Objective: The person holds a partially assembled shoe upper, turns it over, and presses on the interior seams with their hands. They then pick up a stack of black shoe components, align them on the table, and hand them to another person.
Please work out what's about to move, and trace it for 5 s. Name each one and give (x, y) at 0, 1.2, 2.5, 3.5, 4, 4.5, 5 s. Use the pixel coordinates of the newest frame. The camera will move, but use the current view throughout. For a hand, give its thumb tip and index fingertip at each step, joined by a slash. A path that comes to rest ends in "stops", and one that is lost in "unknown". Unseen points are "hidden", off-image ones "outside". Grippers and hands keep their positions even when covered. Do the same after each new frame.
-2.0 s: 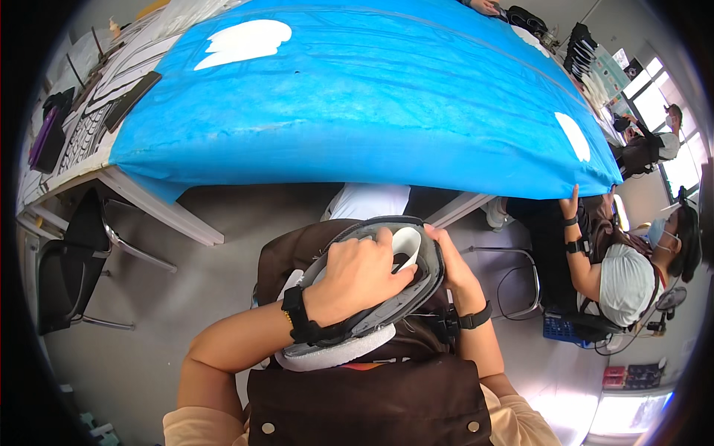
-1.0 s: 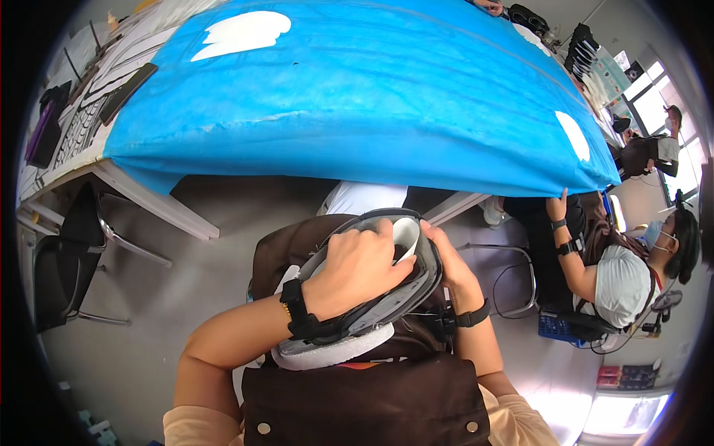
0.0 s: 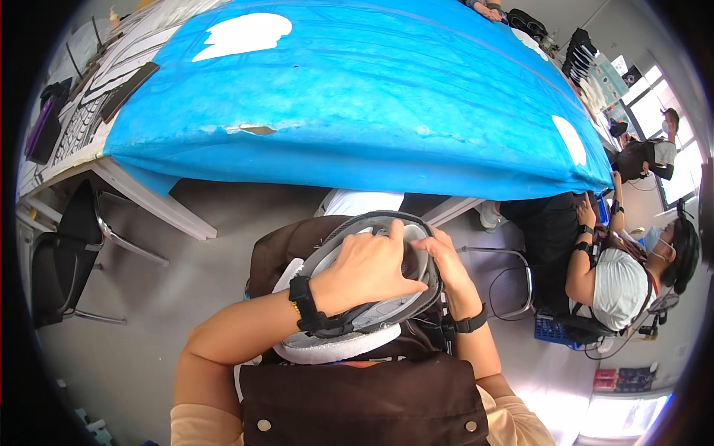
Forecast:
black and gray shoe upper: (359, 292) (358, 288) (470, 169) (411, 154) (443, 172) (448, 190) (455, 238)
white heel stiffener insert: (414, 235) hidden hidden (354, 236) (368, 241) (374, 242) hidden
left hand: (418, 280)/(393, 235) (385, 230)/(362, 219) (394, 169)/(397, 170) (329, 198)/(321, 191) (326, 208)/(328, 201) (316, 203)/(315, 189) (343, 230)/(344, 201)
right hand: (419, 243)/(404, 229) (410, 240)/(404, 228) (439, 203)/(422, 187) (413, 249)/(439, 275) (446, 246)/(450, 244) (443, 248)/(449, 227) (425, 261)/(436, 242)

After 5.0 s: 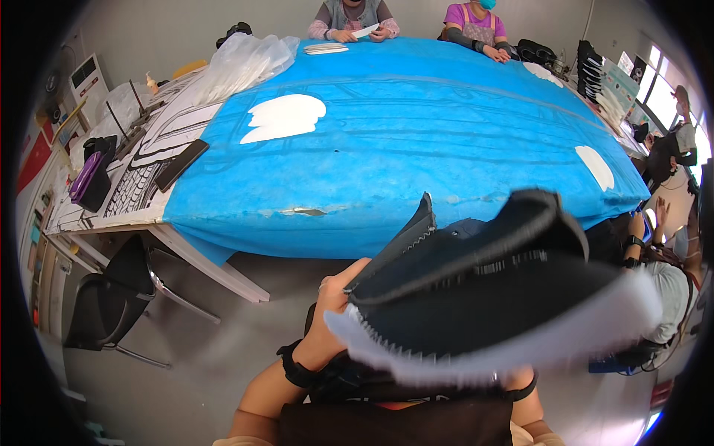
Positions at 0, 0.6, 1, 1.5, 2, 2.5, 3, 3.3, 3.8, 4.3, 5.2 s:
black and gray shoe upper: (491, 290) (465, 277) (462, 282) (414, 272) (433, 282) (430, 290) (433, 292) (435, 295) (428, 299) (435, 295) (462, 248)
white heel stiffener insert: hidden hidden hidden (414, 327) (431, 334) (430, 332) (430, 335) (425, 339) (424, 340) (426, 340) hidden
left hand: (386, 295)/(386, 270) (379, 288)/(381, 275) (390, 314)/(395, 294) (415, 357)/(420, 351) (448, 313)/(439, 305) (445, 315)/(437, 315) (446, 314)/(438, 316) (446, 319)/(436, 316) (445, 321)/(436, 314) (444, 324)/(433, 314) (435, 334)/(430, 327)
right hand: (468, 315)/(477, 296) (467, 312)/(458, 296) (468, 300)/(465, 292) (446, 303)/(442, 311) (456, 305)/(442, 300) (450, 306)/(450, 306) (451, 308)/(450, 323) (446, 311)/(444, 312) (445, 316)/(440, 308) (447, 322)/(445, 312) (471, 309)/(479, 287)

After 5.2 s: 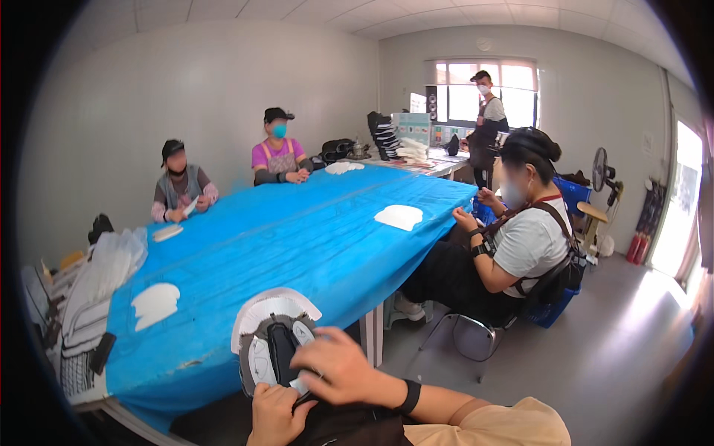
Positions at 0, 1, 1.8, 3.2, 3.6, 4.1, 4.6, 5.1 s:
black and gray shoe upper: (277, 343) (306, 366) (308, 374) (294, 375) (291, 383) (286, 384) (262, 387) (258, 377)
left hand: (306, 402)/(300, 400) (260, 384)/(276, 412) (284, 377)/(284, 382) (336, 426)/(315, 439) (274, 392)/(272, 412) (331, 425)/(317, 439) (349, 433)/outside (314, 410)/(297, 434)
right hand: (303, 374)/(299, 359) (289, 430)/(298, 431) (312, 364)/(317, 369) (326, 394)/(314, 399) (319, 390)/(315, 394) (340, 429)/(320, 427) (321, 410)/(314, 414) (309, 406)/(311, 412)

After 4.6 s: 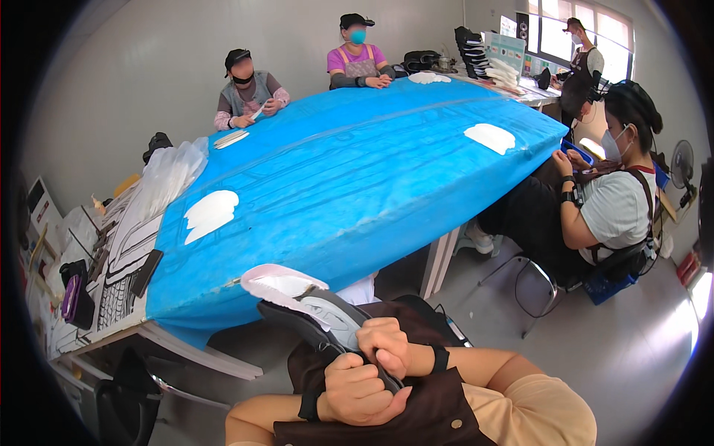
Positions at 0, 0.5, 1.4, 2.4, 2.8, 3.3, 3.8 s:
black and gray shoe upper: (318, 314) (316, 302) (291, 319) (348, 313) (359, 274) (371, 263) (384, 265)
left hand: (402, 383)/(373, 400) (371, 349)/(345, 376) (392, 366)/(367, 388) (361, 360)/(337, 368) (355, 360)/(350, 330) (372, 345)/(368, 316) (357, 342)/(351, 314)
right hand: (380, 351)/(369, 352) (367, 344)/(367, 349) (371, 347)/(367, 351) (373, 308)/(376, 315) (336, 329)/(345, 330) (347, 379)/(351, 372) (344, 320)/(335, 306)

